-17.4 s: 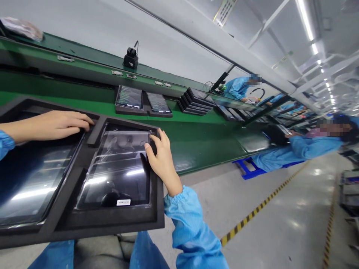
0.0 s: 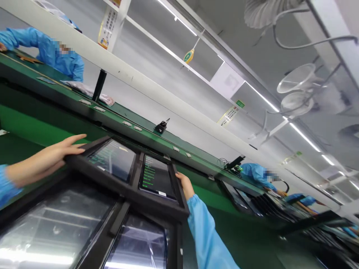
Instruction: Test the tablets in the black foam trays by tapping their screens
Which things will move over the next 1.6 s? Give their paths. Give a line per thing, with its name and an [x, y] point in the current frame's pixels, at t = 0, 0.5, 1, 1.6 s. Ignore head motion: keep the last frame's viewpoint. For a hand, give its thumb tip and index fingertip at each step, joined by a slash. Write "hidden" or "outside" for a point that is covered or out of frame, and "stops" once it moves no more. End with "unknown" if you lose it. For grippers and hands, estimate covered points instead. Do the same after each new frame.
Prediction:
black foam tray with two tablets: [136, 173] [138, 161] stops
black foam tray with two tablets: [104, 239] [104, 239] outside outside
right hand: [176, 174]/[174, 174] [168, 155]/[166, 155] [129, 225]/[125, 216] [175, 266]/[167, 260]

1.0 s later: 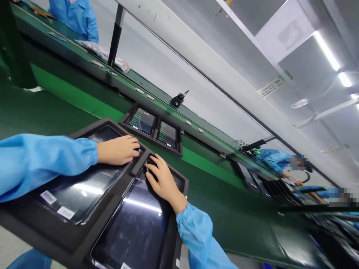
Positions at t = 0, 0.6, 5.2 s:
black foam tray with two tablets: [107, 202] [101, 197] [114, 194]
right hand: [149, 173]/[145, 167] [185, 206]/[178, 202] [151, 223]/[149, 205]

